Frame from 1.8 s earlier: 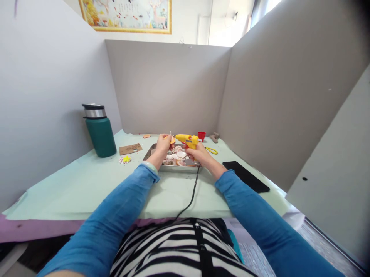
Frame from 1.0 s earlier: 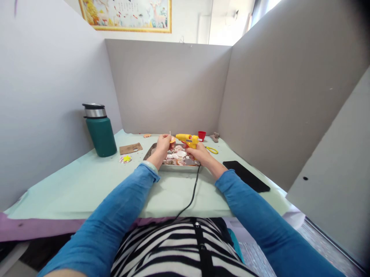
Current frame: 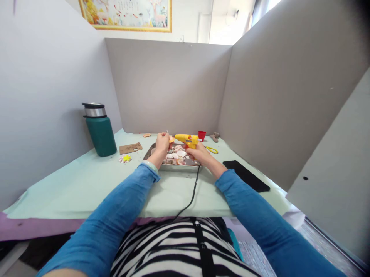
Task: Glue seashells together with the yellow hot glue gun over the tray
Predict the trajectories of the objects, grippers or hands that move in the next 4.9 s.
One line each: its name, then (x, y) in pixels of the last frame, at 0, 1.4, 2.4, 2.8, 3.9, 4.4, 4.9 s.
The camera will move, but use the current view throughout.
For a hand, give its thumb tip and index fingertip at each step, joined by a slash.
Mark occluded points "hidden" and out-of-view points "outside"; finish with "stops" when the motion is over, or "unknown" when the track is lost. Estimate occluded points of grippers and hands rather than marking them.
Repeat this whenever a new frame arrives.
yellow hot glue gun: (189, 139) (189, 139) (191, 138) (201, 134) stops
orange seashell craft piece: (171, 140) (172, 140) (174, 140) (181, 146) (184, 141) (183, 141) (182, 144)
left hand: (171, 133)/(170, 135) (173, 134)/(170, 134) (174, 136)/(172, 135) (186, 145)/(184, 142) (187, 141)/(183, 144) (188, 144)/(185, 145) (190, 150)/(185, 146)
right hand: (187, 152)/(184, 149) (187, 152)/(184, 148) (187, 148)/(185, 147) (190, 138)/(191, 141) stops

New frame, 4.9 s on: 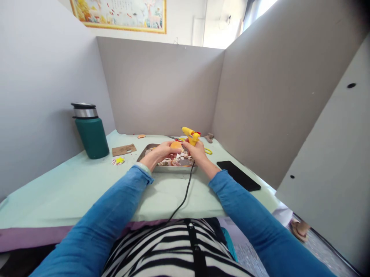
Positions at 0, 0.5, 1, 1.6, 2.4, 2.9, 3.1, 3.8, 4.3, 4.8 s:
yellow hot glue gun: (193, 135) (192, 135) (193, 135) (193, 136) (192, 135) (193, 135) (193, 135) (194, 135) (190, 137) (185, 139)
orange seashell craft piece: (176, 145) (172, 141) (175, 145) (177, 146) (177, 147) (177, 146) (177, 146) (178, 146) (169, 141) (167, 141)
left hand: (184, 151)/(180, 148) (182, 142)/(176, 139) (184, 142)/(179, 140) (182, 142)/(182, 144) (183, 140)/(181, 144) (183, 140)/(180, 143) (183, 140)/(181, 143) (183, 139)/(180, 143) (175, 138)/(172, 139) (174, 137)/(171, 139)

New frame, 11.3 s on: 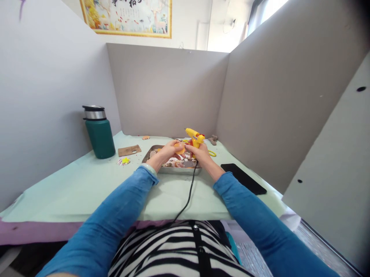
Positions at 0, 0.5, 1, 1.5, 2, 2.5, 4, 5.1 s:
left hand: (187, 145)/(184, 146) (186, 145)/(183, 145) (186, 145)/(182, 146) (183, 140)/(180, 143) (183, 140)/(178, 143) (183, 142)/(181, 143) (186, 143)/(186, 144) (181, 140)/(177, 144)
right hand: (186, 146)/(189, 144) (186, 145)/(189, 143) (185, 146)/(188, 144) (185, 146)/(187, 145) (186, 145)/(189, 144) (187, 145)/(190, 143) (189, 143)/(192, 141) (183, 147)/(185, 151)

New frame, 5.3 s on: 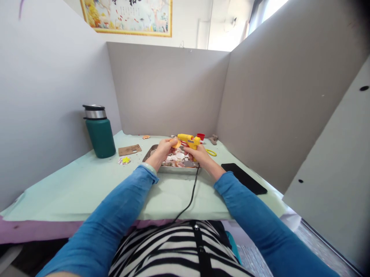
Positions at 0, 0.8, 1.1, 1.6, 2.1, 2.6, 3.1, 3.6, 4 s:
left hand: (181, 140)/(178, 143) (179, 138)/(177, 142) (178, 139)/(177, 142) (177, 140)/(177, 142) (178, 141)/(177, 143) (173, 133)/(176, 141) (172, 134)/(175, 140) (177, 135)/(178, 142) (187, 144)/(185, 146)
right hand: (184, 148)/(186, 151) (184, 150)/(185, 150) (184, 150)/(185, 150) (185, 150)/(185, 150) (185, 150)/(185, 150) (185, 152)/(184, 151) (185, 152)/(184, 150) (187, 144)/(189, 144) (186, 144)/(190, 143)

